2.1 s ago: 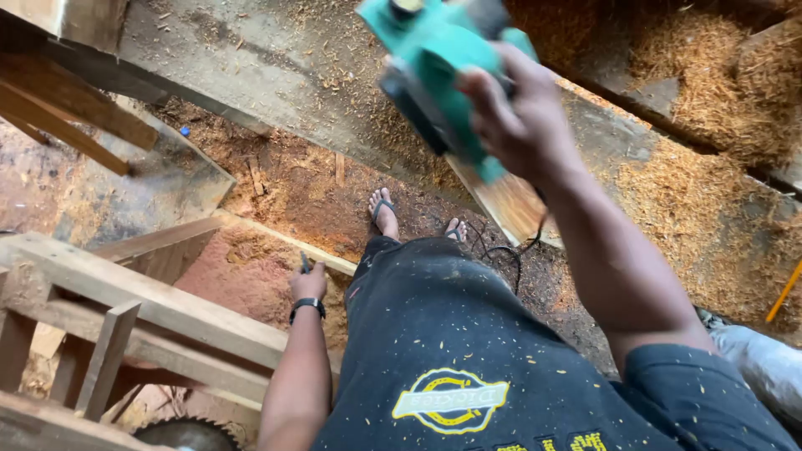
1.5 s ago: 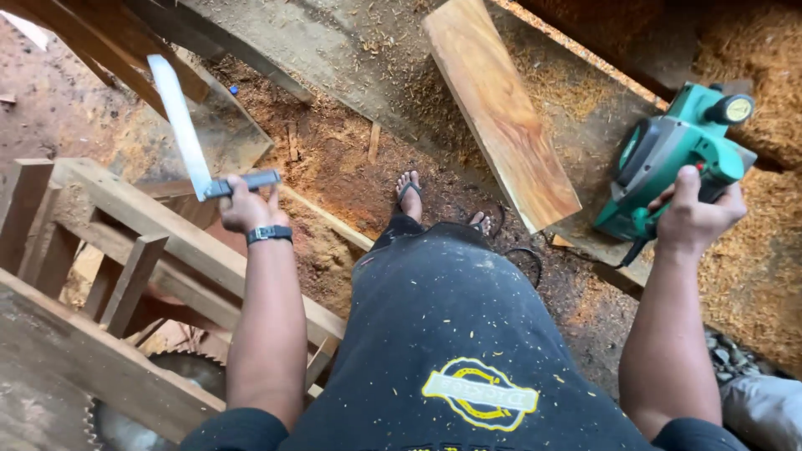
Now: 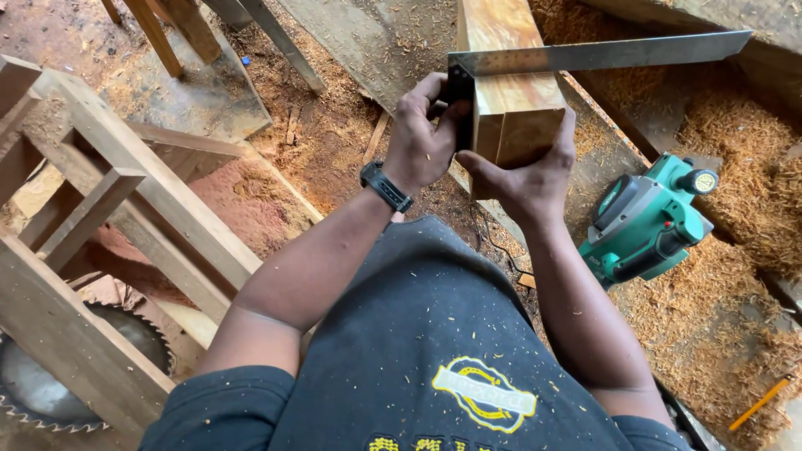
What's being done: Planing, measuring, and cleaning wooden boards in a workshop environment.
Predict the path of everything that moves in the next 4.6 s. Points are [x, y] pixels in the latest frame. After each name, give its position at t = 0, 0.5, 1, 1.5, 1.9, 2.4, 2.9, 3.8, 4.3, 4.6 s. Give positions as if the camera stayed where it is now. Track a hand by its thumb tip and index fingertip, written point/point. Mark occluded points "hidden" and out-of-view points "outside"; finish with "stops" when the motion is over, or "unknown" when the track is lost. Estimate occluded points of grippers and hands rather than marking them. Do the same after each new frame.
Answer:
green electric hand planer: [647, 223] [647, 223] [647, 223] [647, 223] [653, 244] [560, 211] [538, 113] [579, 177] [565, 262] [556, 241]
metal try square with black handle: [551, 59] outside outside [249, 76] [305, 198] [307, 202] [296, 211] [306, 209] [337, 187] [321, 201]
thick wooden block: [511, 75] [505, 61] [507, 102] [516, 127] stops
left hand: [459, 106]/[471, 92] [455, 14]/[462, 8] [446, 22]/[446, 16] [252, 126]/[251, 128] [306, 208]/[304, 211] [309, 208]/[307, 210] [300, 217]/[301, 219] [311, 215]/[308, 218] [337, 195]/[334, 197] [320, 209]/[320, 210]
right hand: [462, 151]/[534, 108] [460, 154]/[533, 105] [485, 213]/[547, 158] [692, 249]/[684, 243] [717, 287]/[652, 281] [592, 232]/[561, 248] [568, 103]/[541, 147] [618, 203]/[586, 241] [585, 314]/[560, 327] [575, 290]/[555, 304]

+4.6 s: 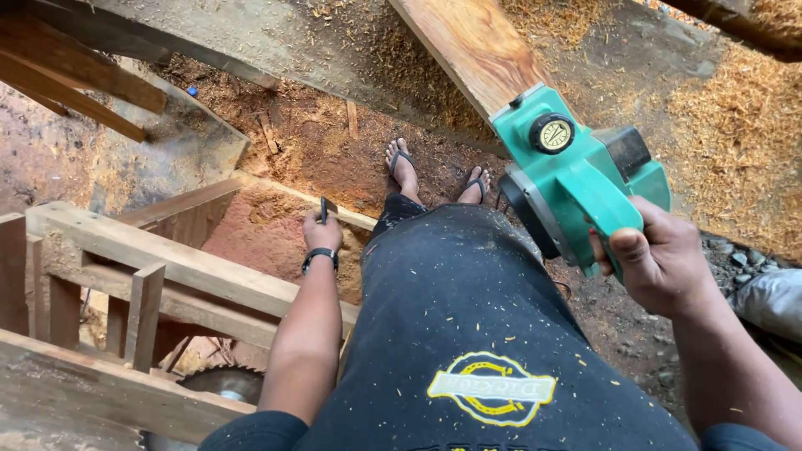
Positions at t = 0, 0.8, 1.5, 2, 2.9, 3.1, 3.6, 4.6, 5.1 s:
green electric hand planer: [580, 182] [484, 45] [711, 83] [704, 112] stops
metal try square with black handle: [326, 208] [325, 207] [193, 193] [380, 101] [500, 6] [497, 5] outside [243, 86] [393, 107]
thick wooden block: [474, 53] [474, 53] [474, 53] [517, 87] [455, 59] [453, 57] [447, 46] outside [482, 39]
left hand: [329, 216]/[329, 216] [334, 210]/[326, 212] [227, 213]/[228, 208] [371, 165]/[369, 161] [413, 105]/[414, 86] [412, 102]/[416, 83] outside [328, 42]/[316, 14] [495, 112]/[449, 86]
right hand: [622, 236]/[603, 246] [484, 45]/[496, 102] [734, 77]/[736, 95] [531, 171]/[576, 121] [434, 143]/[506, 42] [433, 145]/[504, 44] [432, 157]/[501, 53] [403, 93]/outside [523, 176]/[575, 110]

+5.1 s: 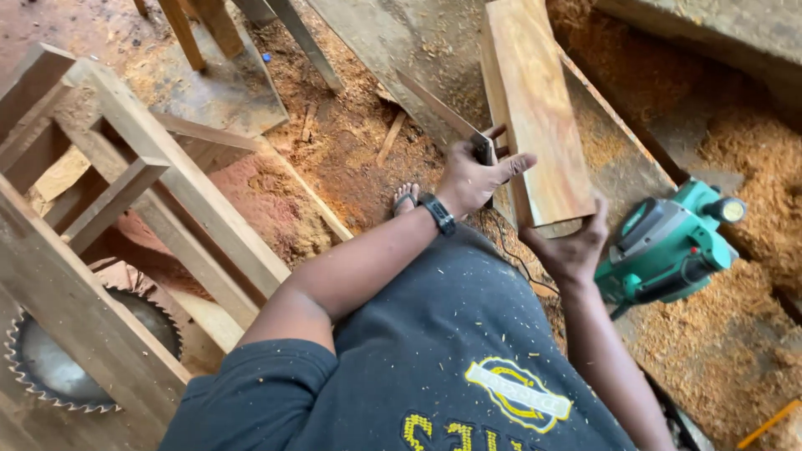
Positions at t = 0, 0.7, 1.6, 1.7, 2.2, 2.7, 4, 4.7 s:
green electric hand planer: [664, 247] [667, 250] [556, 251] [554, 244] [542, 193] [528, 113] [668, 238] [668, 238]
metal try square with black handle: [454, 120] [429, 169] [375, 201] [371, 201] [355, 202] [353, 196] [355, 77] [560, 28]
thick wooden block: [536, 113] [530, 132] [530, 132] [530, 132] [530, 132] [530, 132] [530, 132] [533, 88]
left hand: [529, 157]/[499, 130] [486, 179]/[475, 173] [407, 204]/[394, 212] [401, 204]/[394, 209] [389, 207]/[376, 216] [385, 195]/[372, 204] [370, 120]/[360, 123] [483, 65]/[491, 57]
right hand: [523, 222]/[583, 188] [728, 258]/[693, 258] [583, 289]/[564, 297] [580, 281]/[561, 290] [565, 223]/[544, 235] [547, 107]/[528, 151] [643, 253]/[688, 256] [490, 161]/[580, 103]

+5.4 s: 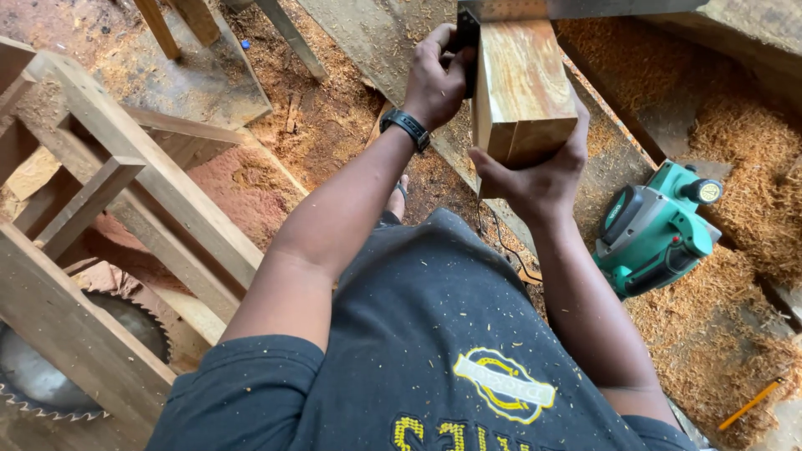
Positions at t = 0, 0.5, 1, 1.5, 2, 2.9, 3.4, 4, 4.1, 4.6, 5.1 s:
green electric hand planer: [653, 229] [653, 229] [653, 229] [653, 229] [653, 229] [659, 236] [625, 273] [567, 228] [564, 224] [546, 178] [513, 71]
metal try square with black handle: [545, 6] [573, 68] [571, 82] [415, 67] [335, 76] [342, 182] [330, 201] [333, 192] [330, 191] [328, 186] [316, 184]
thick wooden block: [521, 75] [520, 81] [519, 88] [529, 72] [529, 61] [525, 125] stops
left hand: [464, 53]/[477, 44] [469, 121]/[480, 105] [466, 129]/[478, 115] [425, 70]/[434, 62] [367, 55]/[365, 91] [367, 176]/[359, 193] [363, 219]/[346, 231] [360, 208]/[344, 217] [357, 210]/[343, 220] [356, 205]/[342, 214] [345, 200]/[330, 211]
right hand: [475, 148]/[561, 90] [472, 149]/[548, 95] [471, 157]/[547, 102] [478, 120]/[553, 67] [477, 112]/[547, 49] [722, 250]/[671, 247] [670, 323]/[630, 322] [588, 262]/[565, 278] [587, 257]/[563, 272] [577, 201]/[552, 223] [546, 57]/[525, 109]

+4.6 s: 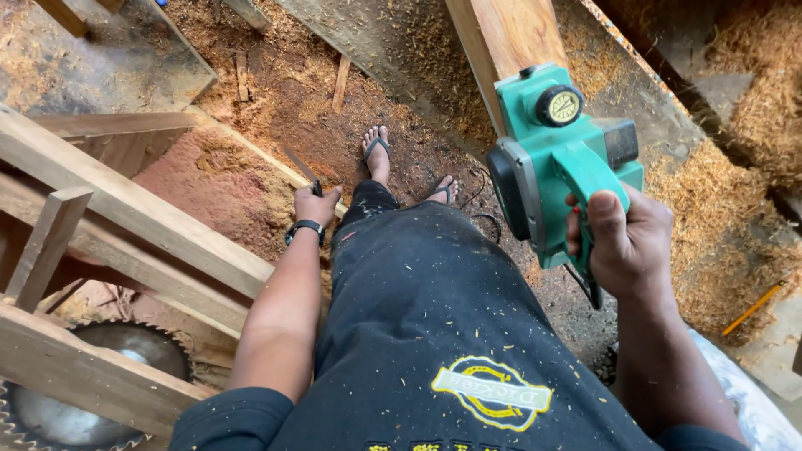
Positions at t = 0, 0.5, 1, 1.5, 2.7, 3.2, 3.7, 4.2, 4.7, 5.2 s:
green electric hand planer: [564, 165] [524, 52] outside [705, 133] [673, 172] stops
metal try square with black handle: [306, 173] [292, 173] [280, 161] [189, 123] outside outside outside outside [581, 28] [629, 117]
thick wooden block: [511, 44] [511, 44] [511, 44] [511, 44] [534, 93] [527, 90] [528, 91] [525, 98] [529, 92] [528, 89]
left hand: [341, 187]/[328, 201] [327, 184]/[314, 200] [305, 154]/[299, 166] [251, 132]/[234, 129] outside outside outside outside [458, 120]/[459, 105] [487, 193]/[495, 176]
right hand: [605, 195]/[570, 209] [563, 29]/[532, 85] outside outside/[740, 163] [522, 227]/[601, 209] [494, 220]/[594, 171] [493, 225]/[593, 170] [490, 228]/[589, 173] [490, 222]/[602, 151] [491, 225]/[586, 171]

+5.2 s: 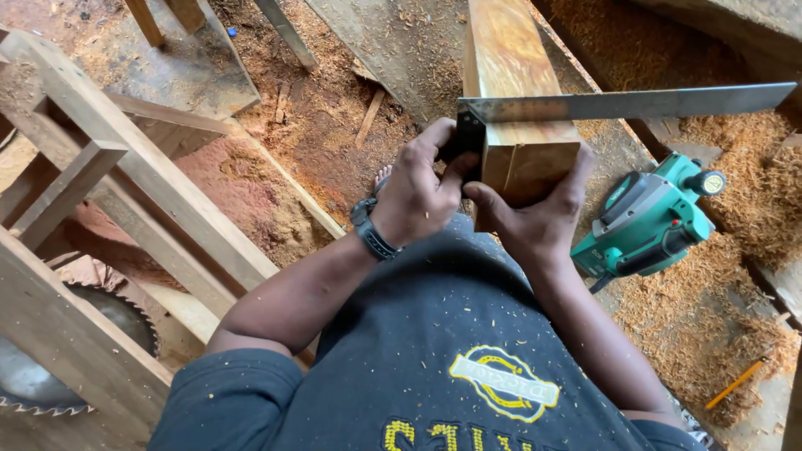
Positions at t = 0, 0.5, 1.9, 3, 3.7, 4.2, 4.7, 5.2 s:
metal try square with black handle: [589, 106] [586, 116] [411, 9] [389, 5] stops
thick wooden block: [518, 100] [516, 112] [508, 74] [512, 174] [527, 68] [519, 61] [522, 70] outside
left hand: [468, 155]/[476, 141] [445, 179]/[457, 136] [442, 42]/[436, 33] [472, 31]/[477, 64] outside [520, 207]/[563, 159] outside outside
right hand: [468, 186]/[552, 146] [466, 193]/[555, 153] [473, 125]/[572, 76] [504, 256]/[554, 239] [500, 180]/[557, 166] [659, 232]/[665, 228] [496, 181]/[556, 171] [551, 32]/[641, 13]

